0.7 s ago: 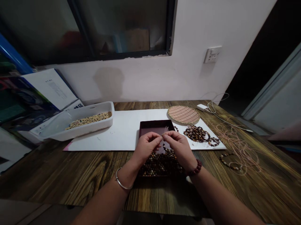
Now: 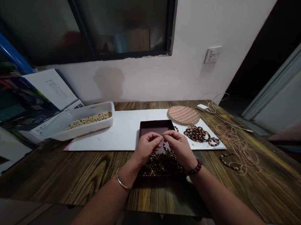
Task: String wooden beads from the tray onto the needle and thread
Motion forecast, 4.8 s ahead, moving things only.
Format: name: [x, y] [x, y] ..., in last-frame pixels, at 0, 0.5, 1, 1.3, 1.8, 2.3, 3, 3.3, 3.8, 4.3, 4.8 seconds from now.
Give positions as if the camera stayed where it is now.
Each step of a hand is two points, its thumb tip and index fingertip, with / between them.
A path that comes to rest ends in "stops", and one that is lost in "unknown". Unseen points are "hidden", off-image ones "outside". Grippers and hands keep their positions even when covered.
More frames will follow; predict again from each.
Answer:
left hand: [163, 137]/[161, 139] [160, 134]/[158, 138] [163, 137]/[160, 140] [161, 136]/[159, 139] [161, 137]/[158, 140] [165, 139]/[162, 143] [163, 139]/[162, 142] [164, 141]/[162, 140] [164, 140]/[164, 142] [157, 133]/[154, 137] [162, 138]/[160, 139]
right hand: [164, 136]/[163, 136] [163, 136]/[163, 136] [163, 136]/[164, 137] [162, 137]/[163, 137] [163, 138]/[164, 140] [166, 134]/[166, 138] [168, 132]/[169, 135] [167, 133]/[168, 136] [166, 133]/[167, 137] [158, 141]/[154, 135] [160, 141]/[157, 135]

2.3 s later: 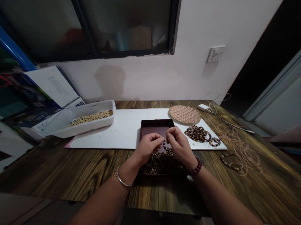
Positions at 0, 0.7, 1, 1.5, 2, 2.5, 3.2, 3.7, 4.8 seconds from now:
left hand: [166, 138]/[163, 142] [165, 139]/[163, 141] [165, 140]/[163, 139] [165, 139]/[165, 141] [158, 132]/[155, 136] [163, 137]/[161, 139] [164, 137]/[164, 140] [166, 138]/[165, 142] [161, 133]/[158, 137]
right hand: [167, 133]/[167, 137] [169, 131]/[170, 135] [168, 132]/[169, 135] [167, 132]/[168, 136] [159, 141]/[155, 134] [161, 140]/[158, 134] [167, 133]/[167, 137] [167, 132]/[174, 140] [172, 129]/[171, 127]

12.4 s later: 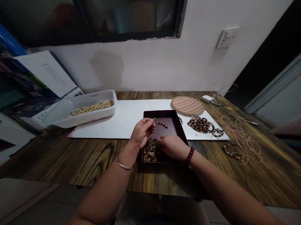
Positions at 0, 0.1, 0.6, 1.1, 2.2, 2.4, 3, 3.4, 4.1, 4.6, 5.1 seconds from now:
left hand: [154, 120]/[153, 124] [155, 121]/[153, 123] [164, 128]/[163, 131] [161, 125]/[160, 125] [162, 126]/[160, 125] [164, 128]/[163, 127] [161, 130]/[160, 122] [163, 126]/[161, 125] [158, 123]/[156, 127] [161, 125]/[158, 128] [161, 125]/[158, 128]
right hand: [160, 146]/[161, 149] [161, 145]/[161, 148] [164, 128]/[162, 129] [172, 124]/[168, 126] [170, 129]/[166, 130] [167, 129]/[164, 131] [168, 125]/[167, 127] [167, 127]/[166, 129] [166, 129]/[164, 131] [167, 130]/[163, 133] [166, 132]/[163, 135]

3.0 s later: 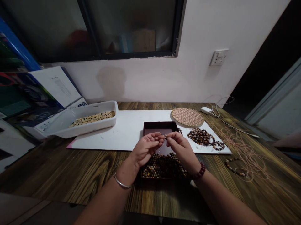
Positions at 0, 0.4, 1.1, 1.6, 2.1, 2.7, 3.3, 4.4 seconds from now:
left hand: [160, 143]/[160, 134] [162, 139]/[160, 137] [157, 135]/[155, 139] [160, 137]/[157, 140] [160, 137]/[158, 140] [162, 138]/[159, 141] [164, 140]/[163, 141] [166, 141]/[163, 143]
right hand: [167, 137]/[167, 139] [166, 139]/[165, 141] [166, 141]/[164, 144] [166, 143]/[163, 146] [165, 145]/[162, 147] [164, 143]/[164, 148] [165, 142]/[162, 145] [164, 141]/[164, 144]

